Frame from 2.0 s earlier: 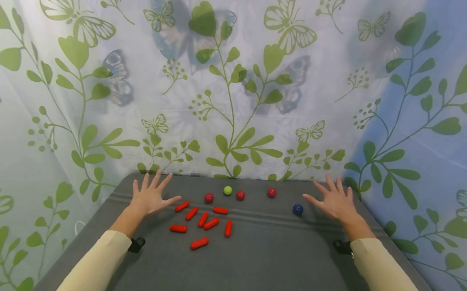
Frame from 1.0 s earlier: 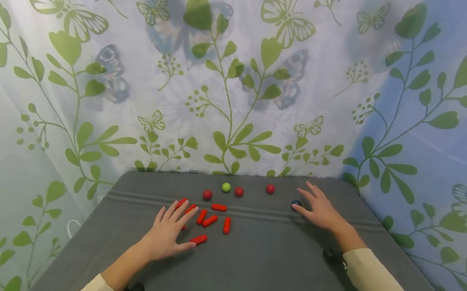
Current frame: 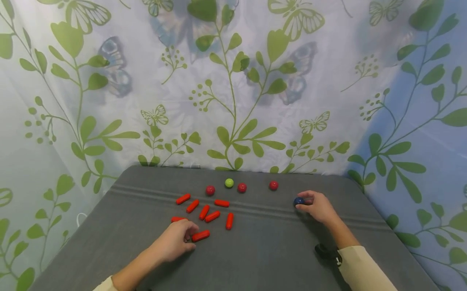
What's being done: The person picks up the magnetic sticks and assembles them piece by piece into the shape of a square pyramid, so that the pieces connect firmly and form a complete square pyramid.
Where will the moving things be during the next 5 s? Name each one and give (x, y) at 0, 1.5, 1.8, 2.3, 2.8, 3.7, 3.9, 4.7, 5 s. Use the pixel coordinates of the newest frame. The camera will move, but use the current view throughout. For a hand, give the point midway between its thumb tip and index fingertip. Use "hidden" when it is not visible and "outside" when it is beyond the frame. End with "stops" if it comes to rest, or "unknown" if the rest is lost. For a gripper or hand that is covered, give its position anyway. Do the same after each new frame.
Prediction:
blue magnetic ball: (298, 202) (292, 218) (286, 225) (276, 238) (270, 242) (271, 244) (271, 244) (272, 240) (271, 239)
red magnetic stick: (200, 235) (219, 240) (228, 241) (242, 240) (251, 240) (257, 243) (257, 243) (257, 239) (257, 239)
left hand: (199, 242) (221, 244) (230, 245) (243, 243) (251, 244) (256, 246) (253, 240) (217, 181) (215, 187)
right hand: (301, 203) (294, 219) (288, 227) (281, 240) (275, 244) (273, 246) (273, 246) (274, 241) (274, 241)

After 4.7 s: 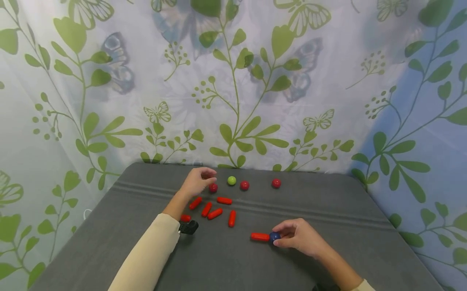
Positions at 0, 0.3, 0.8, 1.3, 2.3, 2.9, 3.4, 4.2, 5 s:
red magnetic ball: (213, 188) (213, 188) (214, 187) (217, 187) (238, 219) (242, 235) stops
left hand: (219, 178) (218, 184) (218, 187) (221, 187) (242, 221) (248, 238) (249, 239) (235, 222) (237, 221)
right hand: (277, 239) (277, 238) (277, 239) (278, 240) (279, 240) (278, 240) (277, 240) (269, 237) (262, 242)

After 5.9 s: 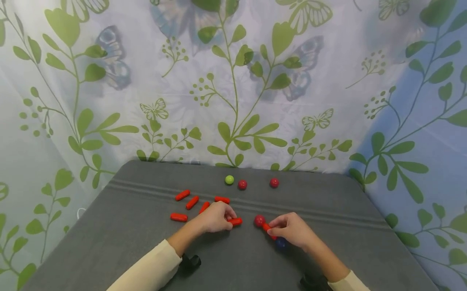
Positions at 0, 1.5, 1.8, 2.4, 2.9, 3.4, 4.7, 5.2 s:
blue magnetic ball: (281, 242) (268, 249) stops
red magnetic stick: (234, 221) (244, 220) (248, 219) (254, 218) stops
left hand: (236, 225) (246, 223) (251, 221) (256, 220) (256, 221) (256, 221) (234, 175) (235, 178)
right hand: (272, 233) (270, 233) (271, 233) (272, 234) (272, 230) (269, 220) stops

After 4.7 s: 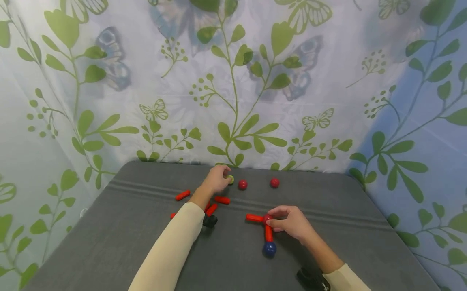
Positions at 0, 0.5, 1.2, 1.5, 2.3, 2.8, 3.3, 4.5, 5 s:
green magnetic ball: (230, 179) (230, 180) (230, 180) (232, 181) (240, 202) (240, 213) (242, 217) stops
left hand: (235, 175) (235, 178) (235, 180) (238, 182) (245, 203) (245, 214) (245, 221) (246, 217) (241, 221)

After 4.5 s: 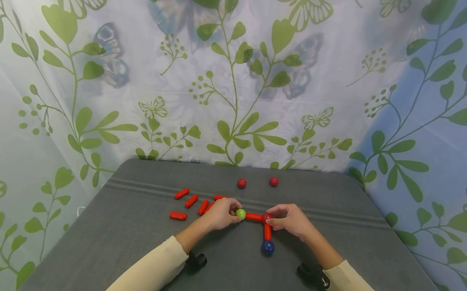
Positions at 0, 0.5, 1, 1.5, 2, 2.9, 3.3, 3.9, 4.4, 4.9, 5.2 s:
blue magnetic ball: (267, 248) (267, 248) (245, 236) (238, 237) stops
red magnetic stick: (267, 232) (267, 232) (256, 231) (254, 237) stops
red magnetic ball: (268, 218) (268, 218) (268, 224) (268, 238) stops
red magnetic stick: (254, 217) (255, 217) (260, 214) (266, 223) stops
green magnetic ball: (241, 214) (240, 215) (253, 204) (264, 211) stops
red magnetic stick: (178, 215) (178, 215) (178, 215) (178, 215) (178, 215) (178, 215) (178, 215) (179, 215) (184, 218) (206, 221) (221, 218)
left hand: (245, 216) (240, 220) (254, 240) (247, 241) (246, 240) (205, 217) (184, 218) (182, 219) (187, 221) (209, 225) (225, 222)

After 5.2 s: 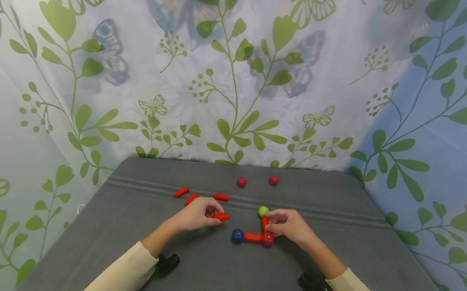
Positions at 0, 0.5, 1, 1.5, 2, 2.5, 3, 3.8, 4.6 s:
red magnetic stick: (220, 217) (235, 212) (244, 208) (248, 208) stops
left hand: (224, 221) (239, 215) (248, 211) (252, 211) (254, 212) (254, 212) (254, 212) (251, 199) (248, 180)

